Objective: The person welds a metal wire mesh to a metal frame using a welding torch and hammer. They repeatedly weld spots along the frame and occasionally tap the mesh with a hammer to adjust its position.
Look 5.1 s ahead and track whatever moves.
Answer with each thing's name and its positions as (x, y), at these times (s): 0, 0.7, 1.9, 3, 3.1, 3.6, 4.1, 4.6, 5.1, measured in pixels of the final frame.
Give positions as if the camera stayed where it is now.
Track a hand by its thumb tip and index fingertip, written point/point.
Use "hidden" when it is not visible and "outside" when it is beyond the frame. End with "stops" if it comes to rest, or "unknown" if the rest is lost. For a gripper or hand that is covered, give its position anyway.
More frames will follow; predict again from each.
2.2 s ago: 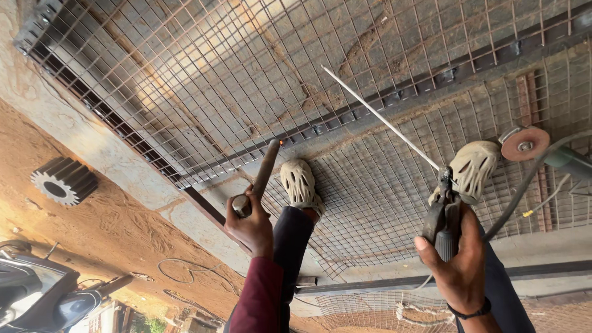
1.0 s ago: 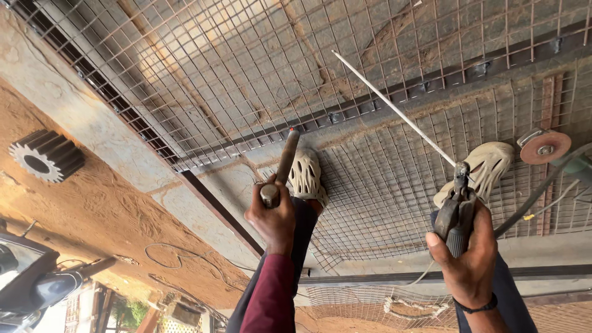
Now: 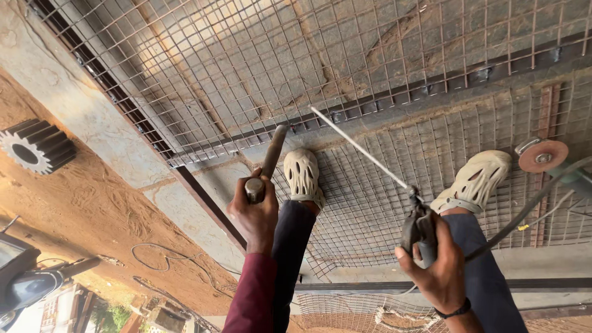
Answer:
welding electrode holder with rod: (421, 228) (380, 226) (384, 221) (387, 220) (386, 218) (385, 217) (398, 218) stops
right hand: (398, 249)/(421, 212) (363, 246)/(386, 210) (368, 239)/(389, 202) (373, 237)/(393, 202) (371, 237)/(391, 202) (371, 238)/(392, 201) (379, 236)/(404, 204) stops

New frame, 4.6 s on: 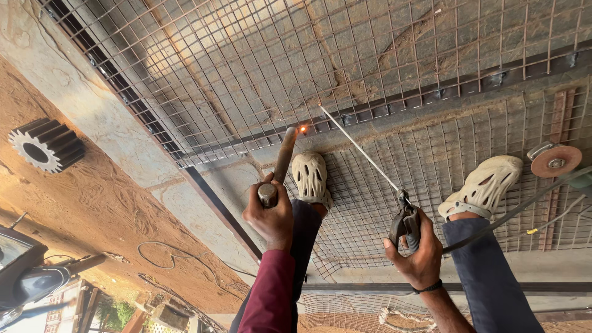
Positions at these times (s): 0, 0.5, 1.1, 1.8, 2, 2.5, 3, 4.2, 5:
hammer: (278, 172) (277, 171) (274, 167) (266, 187) (279, 182) (284, 165) (278, 167) (266, 108) (322, 233)
welding electrode holder with rod: (406, 223) (405, 225) (404, 237) (379, 288) (426, 274) (413, 250) (401, 263) (421, 250) (420, 238)
left hand: (274, 180)/(271, 177) (275, 178)/(271, 175) (275, 175)/(272, 174) (264, 192)/(260, 190) (274, 190)/(269, 186) (287, 173)/(279, 175) (278, 168)/(271, 169) (288, 111)/(271, 98) (331, 227)/(328, 233)
right hand: (386, 241)/(412, 208) (383, 242)/(411, 211) (376, 252)/(416, 225) (413, 294)/(414, 266) (432, 280)/(431, 243) (397, 269)/(418, 245) (384, 266)/(397, 249) (402, 262)/(417, 244) (396, 251)/(424, 231)

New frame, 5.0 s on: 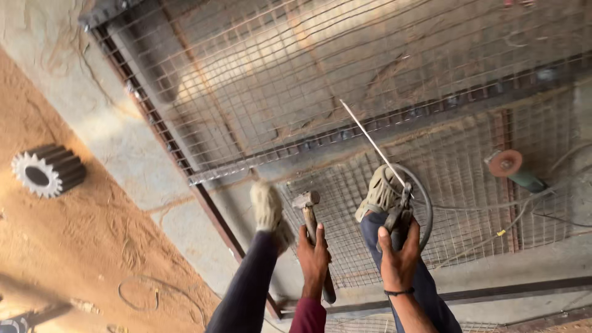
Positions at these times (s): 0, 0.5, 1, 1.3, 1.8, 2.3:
hammer: (313, 231) (326, 193) (319, 185) (310, 191) (310, 195) (294, 190)
welding electrode holder with rod: (400, 218) (419, 210) (417, 227) (426, 235) (430, 233) (422, 232)
left hand: (321, 223)/(318, 231) (330, 192)/(330, 202) (321, 180)/(323, 183) (315, 189)/(313, 191) (312, 194)/(313, 193) (298, 188)/(305, 194)
right hand: (383, 231)/(402, 213) (403, 224)/(410, 210) (409, 236)/(418, 210) (420, 246)/(427, 216) (422, 250)/(429, 217) (415, 245)/(422, 214)

